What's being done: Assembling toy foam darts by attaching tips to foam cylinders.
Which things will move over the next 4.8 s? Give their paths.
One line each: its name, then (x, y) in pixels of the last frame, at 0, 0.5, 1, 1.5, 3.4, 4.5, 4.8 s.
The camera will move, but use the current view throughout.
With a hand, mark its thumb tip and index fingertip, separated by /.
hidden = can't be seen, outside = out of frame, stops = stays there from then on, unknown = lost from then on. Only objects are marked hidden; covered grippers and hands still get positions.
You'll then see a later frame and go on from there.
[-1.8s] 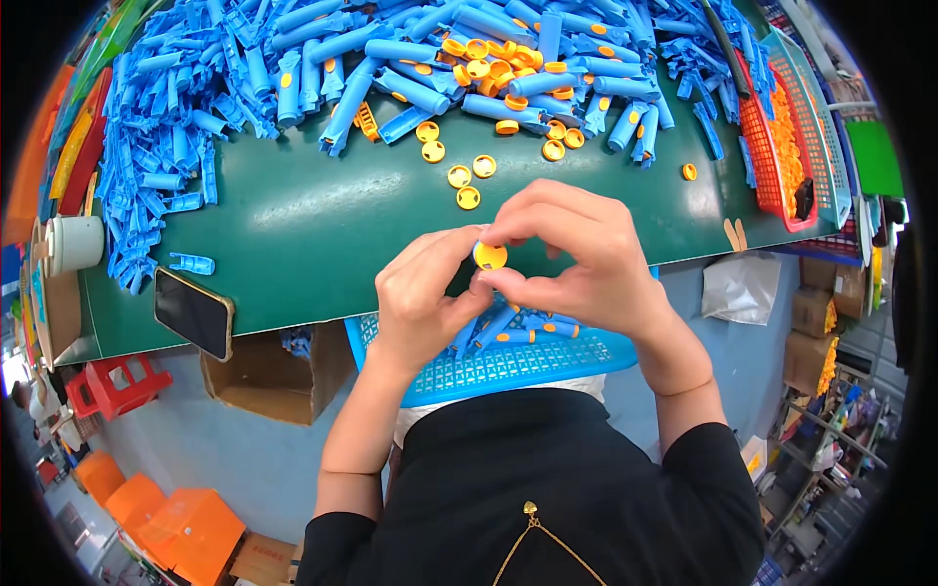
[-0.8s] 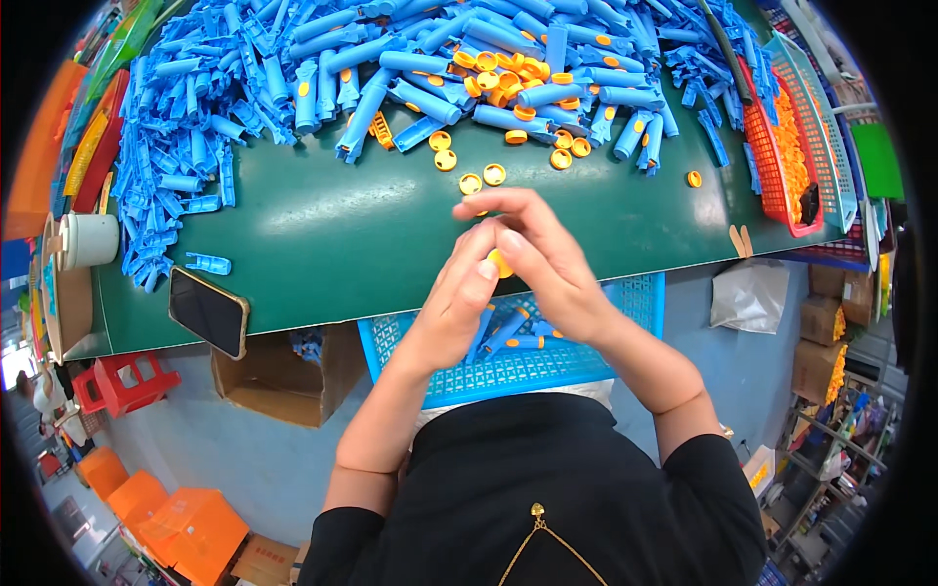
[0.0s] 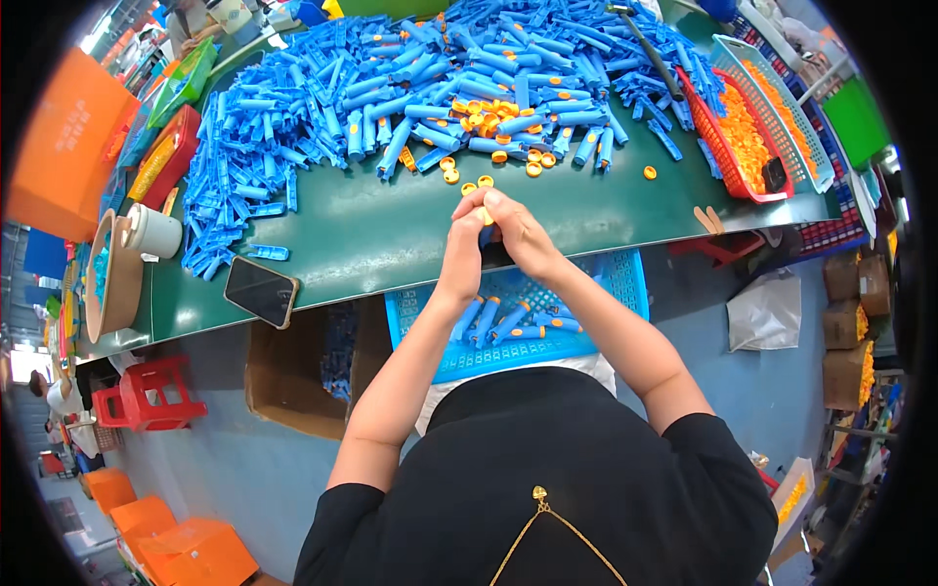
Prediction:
blue toy tube: hidden hidden (489, 232) (477, 242) (503, 264) hidden hidden
round orange cap: (485, 217) (484, 221) (498, 225) (555, 198) (514, 266) hidden hidden
blue toy tube: (396, 146) (396, 146) (396, 146) (396, 146) (396, 146) (508, 236) (499, 235)
round orange cap: (485, 182) (485, 182) (485, 182) (485, 182) (485, 182) (530, 205) (505, 214)
left hand: (477, 207)/(506, 215) (460, 210)/(502, 206) (462, 206)/(495, 244) (466, 234)/(484, 250) (511, 256)/(520, 248) (516, 241)/(505, 215) (511, 239)/(500, 214)
right hand: (492, 191)/(462, 212) (489, 235)/(476, 209) (499, 248)/(488, 209) (542, 233)/(537, 178) (499, 206)/(483, 203) (533, 221)/(529, 194) (505, 236)/(510, 202)

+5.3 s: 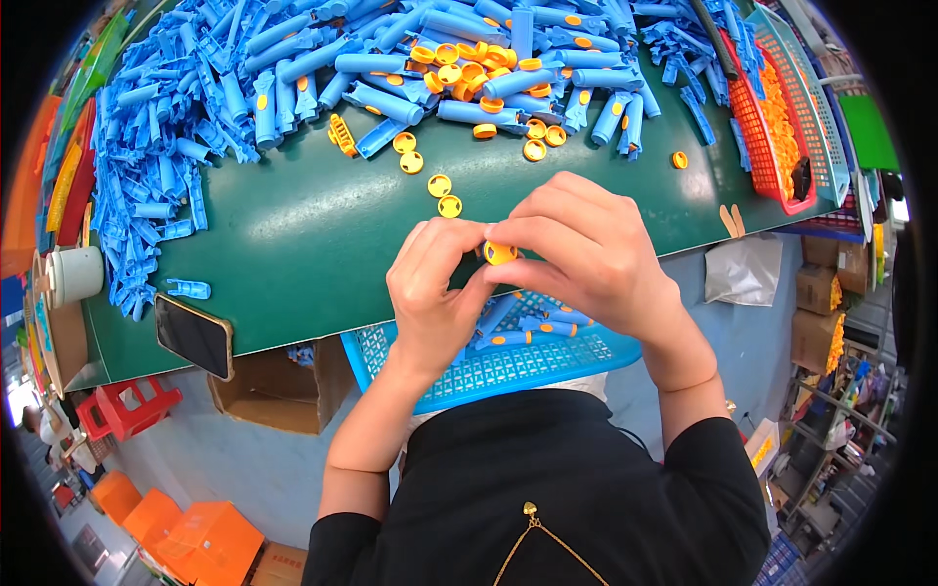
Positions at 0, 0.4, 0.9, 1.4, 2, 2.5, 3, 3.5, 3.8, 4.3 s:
blue toy tube: (482, 251) (482, 247) (500, 294) (517, 338) hidden hidden hidden hidden hidden hidden
round orange cap: (485, 130) (485, 130) (485, 130) (487, 128) (511, 188) (532, 215) (502, 270) (502, 281) stops
left hand: (490, 261)/(483, 235) (487, 269)/(490, 236) (487, 239)/(523, 236) (379, 153)/(372, 142) (327, 102)/(306, 90) (507, 276)/(493, 242) (499, 278)/(492, 247) (495, 272)/(525, 250) (489, 269)/(514, 266) (486, 266)/(507, 268)
right hand: (499, 276)/(506, 233) (504, 272)/(503, 233) (492, 277)/(493, 232) (500, 148)/(492, 125) (521, 218)/(510, 184) (536, 235)/(526, 195) (521, 278)/(478, 235) (519, 284)/(461, 226) (519, 288)/(483, 207) (517, 290)/(486, 189)

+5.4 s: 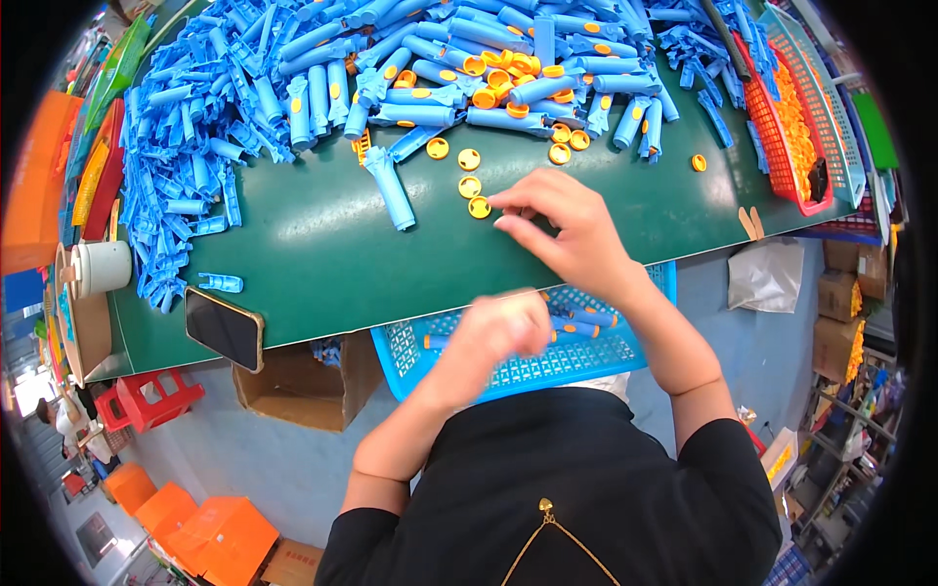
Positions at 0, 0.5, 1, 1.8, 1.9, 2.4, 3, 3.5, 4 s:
blue toy tube: (390, 189) (389, 184) (466, 290) hidden hidden hidden hidden hidden (477, 295)
round orange cap: (479, 208) (521, 207) (546, 188) (491, 265) (490, 264) (488, 255) (491, 258) (489, 257) (510, 320)
left hand: (521, 321)/(528, 348) (409, 211)/(379, 223) (459, 317)/(437, 295) (494, 272)/(480, 233) (500, 279)/(488, 235) (478, 254)/(511, 230) (481, 258)/(506, 260) (478, 257)/(515, 240) (433, 173)/(443, 161)
right hand: (503, 227)/(497, 205) (521, 211)/(523, 200) (556, 205)/(552, 172) (512, 270)/(475, 258) (514, 273)/(476, 260) (492, 243)/(447, 236) (480, 284)/(458, 251) (488, 236)/(446, 234) (564, 168)/(571, 153)

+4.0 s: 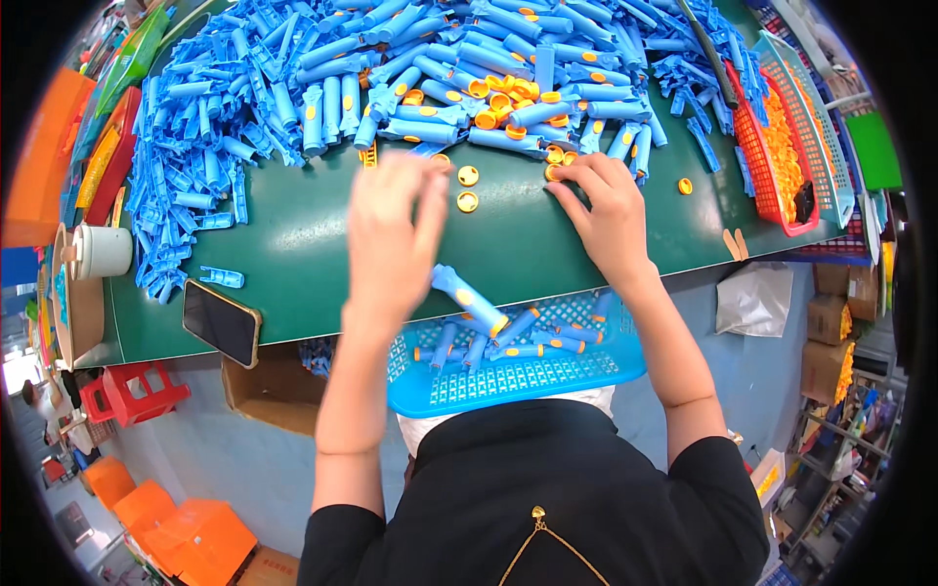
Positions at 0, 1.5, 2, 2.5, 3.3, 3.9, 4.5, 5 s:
blue toy tube: (421, 132) (505, 260) (514, 306) (523, 350) hidden hidden hidden hidden
round orange cap: (554, 173) (523, 260) (524, 258) hidden hidden hidden hidden hidden
blue toy tube: (429, 113) (429, 113) (429, 113) (434, 113) (492, 258) hidden hidden hidden
round orange cap: (467, 176) (467, 176) (467, 176) (467, 176) (527, 211) (523, 249) (519, 250) (516, 258)
left hand: (434, 185)/(444, 175) (513, 281)/(520, 249) (512, 252)/(527, 263) (426, 141)/(434, 126) (517, 266)/(505, 238) (515, 270)/(523, 234) (514, 246)/(539, 231) (519, 256)/(531, 266)
right hand: (556, 187)/(563, 173) (514, 278)/(529, 246) (506, 280)/(526, 248) (503, 198)/(491, 179) (528, 232)/(525, 203) (523, 271)/(519, 235) (525, 232)/(495, 237) (541, 219)/(513, 211)

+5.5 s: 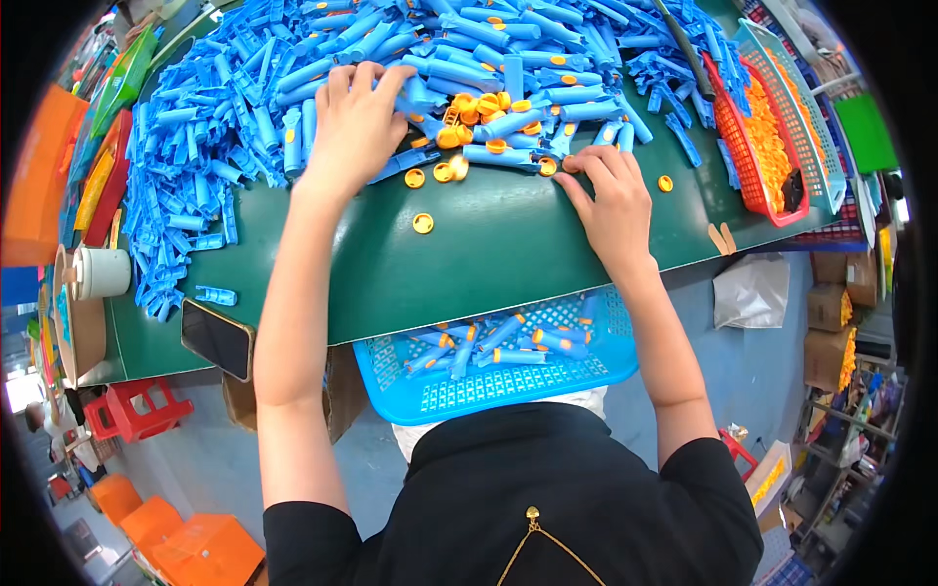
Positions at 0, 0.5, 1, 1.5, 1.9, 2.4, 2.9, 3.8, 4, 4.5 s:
blue toy tube: (349, 140) (349, 140) (349, 140) (417, 200) (477, 255) (504, 277) (502, 279) hidden hidden hidden
round orange cap: (561, 187) (560, 198) (567, 198) (466, 277) (520, 242) (543, 261) (517, 277) stops
left hand: (390, 112)/(404, 80) (412, 198)/(401, 167) (389, 168)/(371, 162) (368, 147)/(347, 133) (454, 287)/(449, 255) (515, 293)/(514, 245) (520, 303)/(497, 238) (511, 278)/(541, 272) (515, 284)/(537, 264) (515, 286)/(528, 281)
right hand: (565, 178)/(574, 168) (569, 200)/(565, 190) (569, 210)/(571, 186) (475, 296)/(473, 267) (515, 258)/(519, 222) (535, 286)/(537, 248) (511, 295)/(524, 263) (513, 295)/(528, 269) (512, 296)/(520, 268) (523, 242)/(498, 247)

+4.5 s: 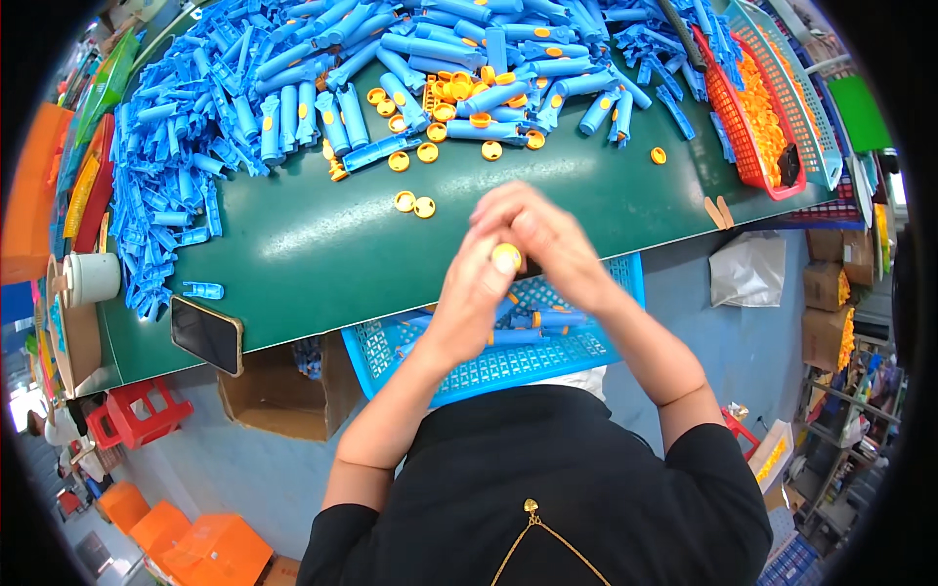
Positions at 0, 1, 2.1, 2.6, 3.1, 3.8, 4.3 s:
blue toy tube: (403, 101) (395, 81) hidden hidden hidden hidden hidden
round orange cap: (491, 149) (514, 184) (491, 240) (489, 244) (485, 239) hidden hidden
blue toy tube: (484, 130) (484, 130) (484, 130) (484, 130) (484, 130) (484, 130) (449, 150)
left hand: (506, 262)/(520, 257) (403, 92)/(374, 100) (494, 278)/(494, 227) (487, 254)/(501, 244) (483, 238)/(507, 229) (462, 137)/(461, 113) (452, 170)/(439, 138)
right hand: (513, 215)/(487, 222) (514, 198)/(517, 173) (486, 264)/(501, 228) (487, 272)/(498, 234) (488, 230)/(442, 222) (543, 148)/(549, 137) (542, 164)/(548, 152)

